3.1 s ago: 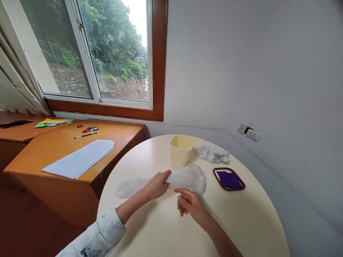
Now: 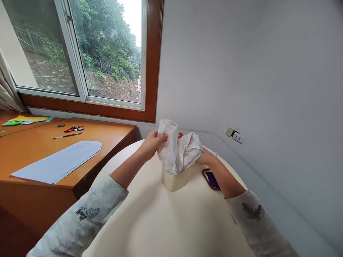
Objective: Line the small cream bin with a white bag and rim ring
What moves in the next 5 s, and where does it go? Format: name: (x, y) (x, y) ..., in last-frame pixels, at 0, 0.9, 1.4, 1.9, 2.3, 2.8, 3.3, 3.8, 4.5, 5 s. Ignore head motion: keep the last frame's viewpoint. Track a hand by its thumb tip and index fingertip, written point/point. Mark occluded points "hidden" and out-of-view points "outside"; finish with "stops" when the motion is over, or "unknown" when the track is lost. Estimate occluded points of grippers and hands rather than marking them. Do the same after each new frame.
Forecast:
white plastic bin bag: (178, 148) (179, 142) (178, 162) (181, 181) (182, 179) (180, 175) (172, 176) (173, 181) (175, 186) (173, 185)
left hand: (171, 136)/(170, 134) (154, 137)/(156, 136) (141, 153)/(145, 157) (146, 178)/(149, 169) (168, 173)/(165, 158) (167, 149)/(164, 153) (165, 148)/(165, 152) (158, 163)/(156, 158) (176, 183)/(160, 156) (167, 191)/(163, 162)
right hand: (183, 149)/(181, 134) (206, 138)/(205, 138) (218, 148)/(215, 148) (212, 161)/(210, 157) (199, 168)/(200, 153) (197, 150)/(194, 152) (184, 152)/(182, 157) (192, 164)/(191, 161) (177, 178)/(186, 161) (178, 188)/(184, 170)

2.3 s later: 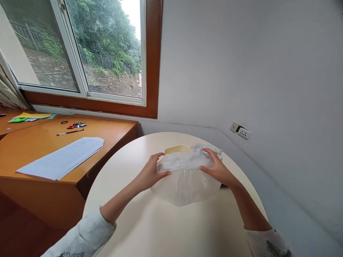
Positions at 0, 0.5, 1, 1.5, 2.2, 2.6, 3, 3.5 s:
white plastic bin bag: (185, 178) (182, 174) (173, 174) (175, 179) (177, 185) (175, 183) (176, 182) (180, 186)
small cream bin: (178, 164) (178, 164) (178, 164) (178, 164) (178, 169) stops
left hand: (169, 171)/(166, 156) (168, 146)/(165, 151) (167, 145)/(167, 149) (160, 161)/(158, 155) (178, 182)/(161, 153) (169, 189)/(164, 159) (162, 164)/(163, 155) (175, 183)/(167, 185)
right hand: (202, 166)/(204, 150) (200, 147)/(197, 149) (187, 149)/(185, 153) (195, 161)/(193, 158) (179, 177)/(189, 158) (180, 186)/(187, 167) (200, 169)/(202, 155) (191, 177)/(190, 184)

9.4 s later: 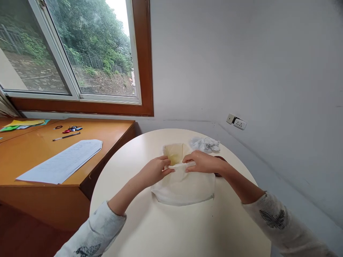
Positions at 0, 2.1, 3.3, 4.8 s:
small cream bin: (177, 166) (177, 166) (184, 161) (180, 159)
brown rim ring: (220, 166) (220, 166) (222, 163) (186, 137)
left hand: (175, 170)/(169, 172) (176, 175)/(175, 179) (185, 169)/(183, 165) (174, 141)/(171, 133)

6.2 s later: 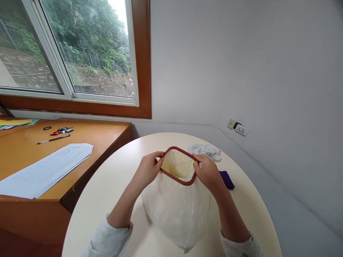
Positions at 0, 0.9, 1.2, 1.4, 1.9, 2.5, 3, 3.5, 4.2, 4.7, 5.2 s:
white plastic bin bag: (177, 201) (177, 201) (177, 201) (177, 201) (177, 201) (178, 205) (176, 209) (177, 210) (186, 215) (197, 219) (207, 204)
small cream bin: (177, 178) (177, 178) (177, 178) (177, 178) (177, 178) (178, 183) (176, 190) (180, 196) (193, 198) (197, 200) (206, 193)
brown rim ring: (178, 166) (178, 167) (178, 167) (178, 168) (178, 168) (178, 168) (176, 166) (178, 166) (189, 172) (195, 175) (204, 171)
purple cloth: (226, 180) (226, 180) (226, 180) (226, 180) (226, 180) (226, 180) (226, 180) (226, 180) (220, 181) (202, 152) (219, 163)
left hand: (164, 157)/(169, 157) (165, 161)/(167, 161) (163, 163)/(166, 163) (162, 163)/(165, 164) (162, 163)/(165, 164) (163, 162)/(167, 163) (162, 159)/(165, 154) (172, 181)/(167, 158) (184, 193)/(180, 173) (194, 204)/(172, 167) (204, 200)/(182, 166)
right hand: (197, 161)/(191, 154) (197, 160)/(191, 154) (196, 161)/(191, 154) (196, 161)/(191, 154) (196, 162)/(191, 156) (197, 163)/(191, 159) (197, 164)/(192, 162) (212, 166)/(204, 161) (223, 184)/(218, 179) (204, 153)/(199, 148) (221, 163)/(214, 157)

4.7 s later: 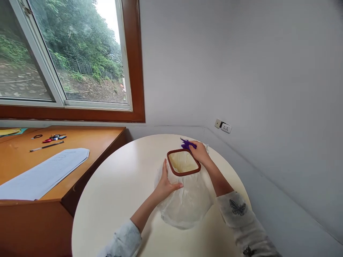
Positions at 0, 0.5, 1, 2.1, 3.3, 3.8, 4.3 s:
white plastic bin bag: (185, 193) (194, 183) (205, 172) (211, 168) (203, 170) (202, 168) (201, 167)
small cream bin: (183, 175) (191, 172) (204, 164) (210, 160) (210, 172) (207, 161) (205, 159)
brown rim ring: (184, 162) (192, 160) (205, 152) (211, 148) (213, 170) (211, 152) (207, 148)
purple cloth: (188, 144) (201, 151) (233, 165) (219, 195) stops
left hand: (183, 184)/(165, 159) (192, 182)/(173, 158) (207, 171)/(190, 152) (209, 174)/(198, 153) (183, 180)/(185, 173) (183, 180)/(185, 174) (177, 182)/(179, 177)
right hand: (191, 146)/(187, 142) (204, 152)/(199, 148) (236, 163)/(232, 158) (217, 203)/(214, 191) (215, 185)/(209, 185) (214, 164)/(211, 162) (212, 157)/(209, 155)

